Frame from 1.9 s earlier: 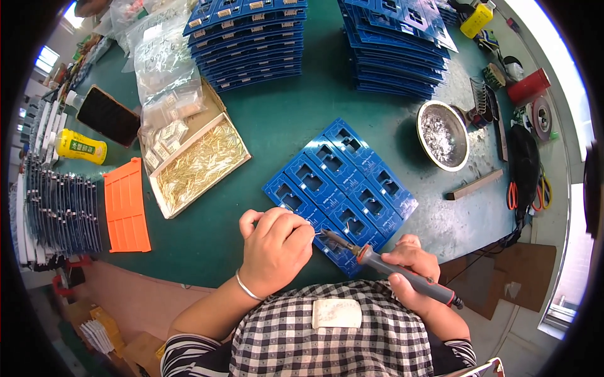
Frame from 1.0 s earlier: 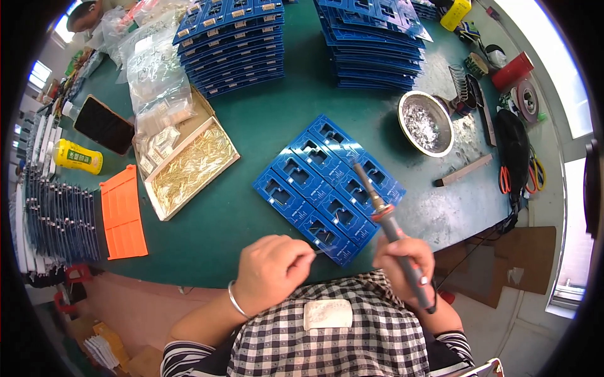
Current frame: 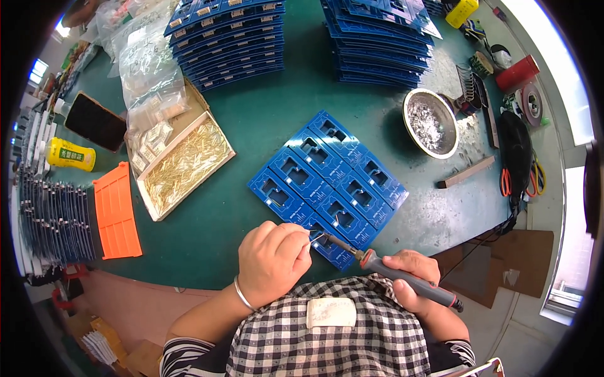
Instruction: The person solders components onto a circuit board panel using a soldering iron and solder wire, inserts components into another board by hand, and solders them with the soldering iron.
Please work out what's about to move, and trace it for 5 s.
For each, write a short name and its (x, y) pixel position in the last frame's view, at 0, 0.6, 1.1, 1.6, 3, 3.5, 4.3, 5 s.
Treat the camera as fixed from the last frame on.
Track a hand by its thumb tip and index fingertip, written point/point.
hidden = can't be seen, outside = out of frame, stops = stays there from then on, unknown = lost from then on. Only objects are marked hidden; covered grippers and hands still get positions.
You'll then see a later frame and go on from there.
grey and red soldering iron: (392, 271) (398, 270) (406, 285) (398, 282) (414, 260) (429, 252) (412, 248) (411, 246)
thin solder wire: (315, 239) (315, 241) (322, 252) (323, 250) (340, 231) (336, 224) (332, 218) (334, 219)
left hand: (301, 245)/(302, 243) (300, 246)/(300, 245) (308, 256)/(311, 255) (307, 254)/(311, 252) (325, 239)/(332, 233) (321, 229)/(326, 226) (316, 224)/(320, 220) (321, 227)/(324, 223)
right hand: (389, 282)/(385, 259) (389, 279)/(386, 255) (401, 292)/(398, 271) (392, 291)/(388, 270) (408, 273)/(402, 252) (421, 265)/(416, 244) (404, 261)/(400, 240) (403, 260)/(398, 240)

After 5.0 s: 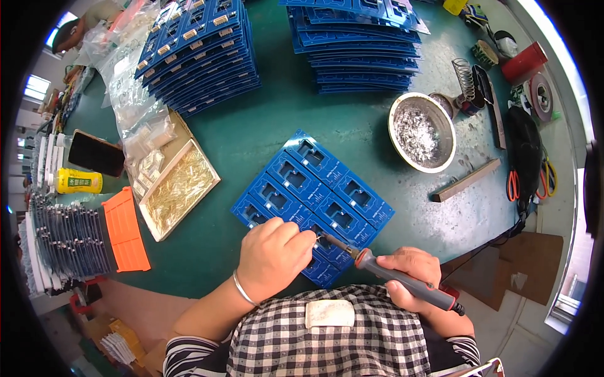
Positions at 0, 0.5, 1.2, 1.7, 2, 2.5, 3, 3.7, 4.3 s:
grey and red soldering iron: (389, 271) (422, 259) (432, 239) (454, 217) (451, 157) stops
blue circuit board panel: (312, 205) (312, 205) (312, 205) (312, 205) (312, 205) (312, 205) (316, 214) (310, 219) (306, 226)
thin solder wire: (318, 238) (320, 220) (331, 204) (322, 187) (226, 178) (242, 231) (260, 229) (279, 240) (274, 242)
left hand: (306, 245)/(307, 242) (307, 225)/(306, 223) (318, 213)/(318, 210) (309, 191)/(305, 193) (223, 195)/(226, 176) (255, 258)/(252, 242) (292, 270)/(268, 236) (290, 288)/(280, 261) (279, 291)/(272, 267)
right hand: (383, 282)/(379, 262) (414, 268)/(412, 245) (427, 247)/(422, 227) (461, 223)/(466, 211) (476, 192)/(464, 171) (470, 198)/(444, 176) (371, 247)/(384, 206) (367, 274)/(363, 235) (355, 257)/(355, 222)

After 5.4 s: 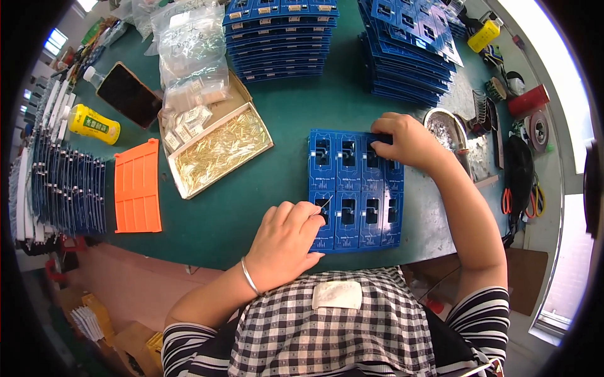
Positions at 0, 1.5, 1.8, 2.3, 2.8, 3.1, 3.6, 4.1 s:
blue circuit board panel: (357, 191) (359, 171) (157, 167) (241, 224) (261, 245) (263, 239) (243, 234) (243, 234)
left hand: (317, 255)/(320, 226) (292, 251)/(298, 212) (211, 292)/(175, 214) (210, 330)/(238, 284) (224, 316)/(242, 284) (232, 309)/(244, 282) (227, 299)/(238, 279) (216, 285)/(225, 271)
right hand: (379, 142)/(381, 131) (449, 254)/(462, 192) (357, 253)/(365, 218) (362, 232)/(348, 207) (336, 240)/(321, 236) (343, 232)/(336, 222) (466, 216)/(453, 206) (488, 202)/(474, 185)

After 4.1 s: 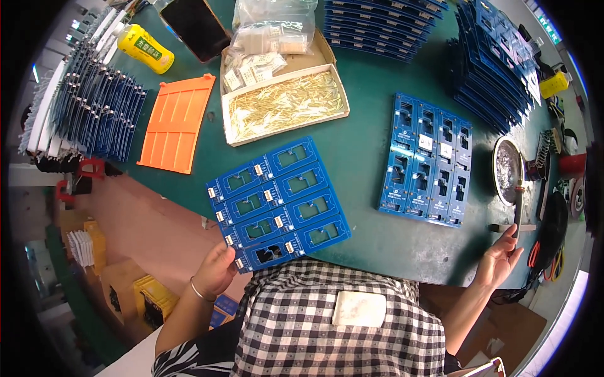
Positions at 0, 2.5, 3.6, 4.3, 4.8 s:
grey and red soldering iron: (519, 203) (379, 275) (382, 273) (398, 273) (402, 272)
left hand: (231, 249)/(245, 237) (240, 241)/(248, 226) (238, 242)/(247, 226) stops
right hand: (520, 248)/(514, 227) (392, 293)/(400, 275) (399, 286)/(402, 270) (417, 286)/(417, 268) (431, 286)/(428, 268)

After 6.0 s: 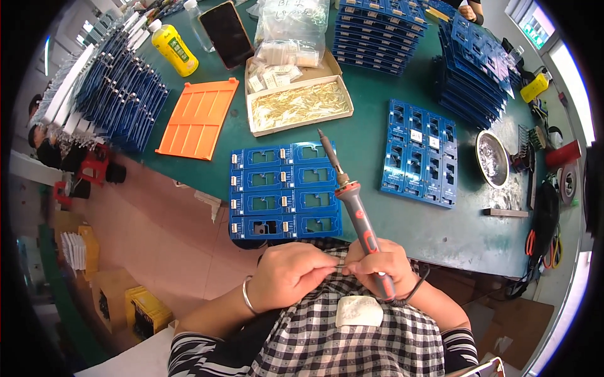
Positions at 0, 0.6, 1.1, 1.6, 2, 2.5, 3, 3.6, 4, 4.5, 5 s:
grey and red soldering iron: (359, 217) (392, 264) (381, 258) (381, 258) (394, 254) (395, 254) (399, 254) (392, 255) stops
thin solder wire: (342, 266) (312, 231) (314, 231) (314, 230) (244, 235) hidden hidden hidden hidden hidden hidden
left hand: (328, 268)/(332, 261) (300, 243)/(300, 242) (301, 242)/(301, 241) (303, 242)/(303, 240) (234, 238)/(226, 240) (225, 225)/(243, 230) (245, 241)/(256, 229) (242, 230)/(257, 227) (246, 231)/(257, 226) stops
right hand: (346, 276)/(356, 272) (408, 286)/(409, 268) (393, 277)/(393, 260) (393, 274)/(393, 259) (410, 278)/(406, 258) (416, 272)/(409, 252) (418, 275)/(412, 255) (411, 274)/(407, 256) (407, 273)/(403, 255) (408, 270)/(403, 252) (408, 268)/(403, 252)

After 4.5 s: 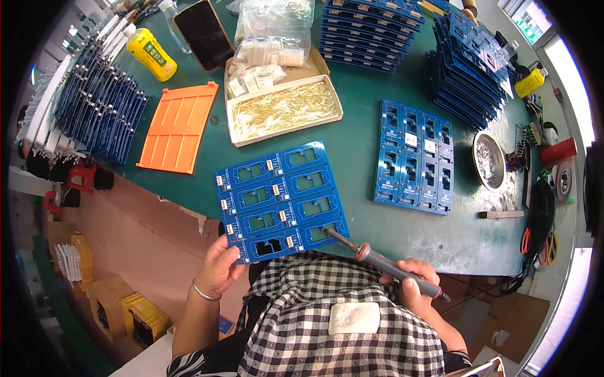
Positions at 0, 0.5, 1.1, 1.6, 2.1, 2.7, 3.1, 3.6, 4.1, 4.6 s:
grey and red soldering iron: (387, 266) (387, 265) (397, 267) (416, 270) (398, 269) (393, 270) (392, 270) (392, 269) (402, 271) (429, 258)
left hand: (235, 246)/(247, 239) (236, 247)/(247, 239) (227, 249)/(237, 236) (234, 249)/(247, 246) (241, 245)/(250, 237) (246, 249)/(256, 235) stops
right hand: (404, 281)/(399, 263) (404, 279)/(399, 262) (421, 288)/(415, 267) (446, 289)/(439, 268) (422, 283)/(412, 267) (416, 283)/(408, 268) (413, 283)/(405, 268) (413, 282)/(404, 267) (430, 293)/(422, 273) (460, 273)/(448, 256)

